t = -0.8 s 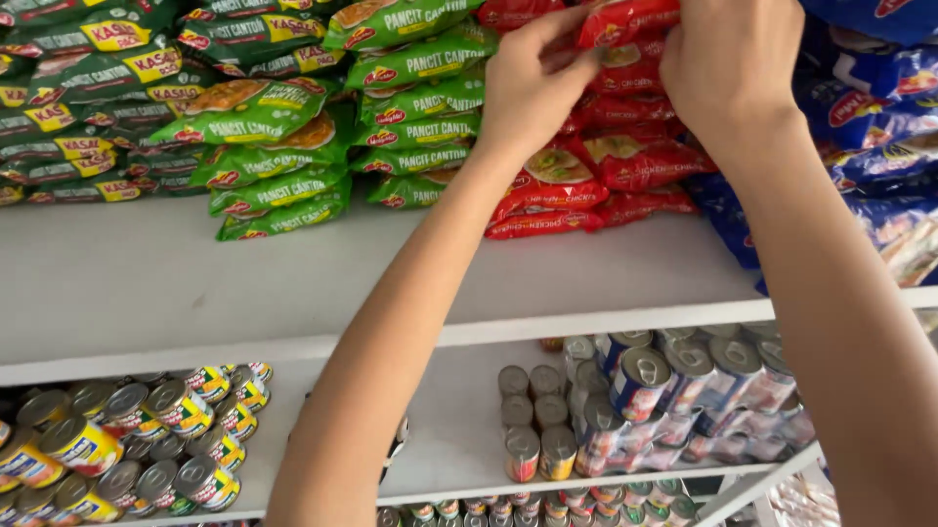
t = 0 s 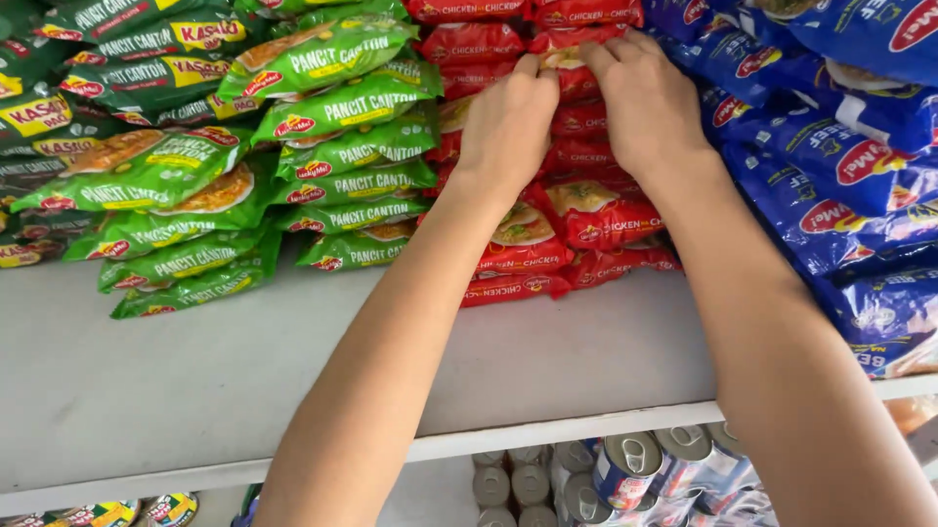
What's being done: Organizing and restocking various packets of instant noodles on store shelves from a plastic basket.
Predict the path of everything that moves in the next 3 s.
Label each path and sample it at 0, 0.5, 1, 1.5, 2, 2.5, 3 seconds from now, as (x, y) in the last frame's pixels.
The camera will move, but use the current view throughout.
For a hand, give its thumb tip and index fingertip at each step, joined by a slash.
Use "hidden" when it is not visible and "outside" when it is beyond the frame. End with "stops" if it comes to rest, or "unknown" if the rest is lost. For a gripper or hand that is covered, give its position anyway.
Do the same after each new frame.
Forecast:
red chicken noodle packet: (576, 53) (567, 81) (570, 86) (567, 97) hidden hidden hidden
left hand: (530, 115)/(543, 86) (519, 120)/(539, 93) (514, 131)/(540, 92) (524, 143)/(532, 106) (449, 420)/(447, 353) outside outside
right hand: (618, 80)/(599, 42) (614, 75)/(596, 60) (608, 82)/(596, 66) (611, 115)/(602, 99) (483, 422)/(498, 313) outside outside

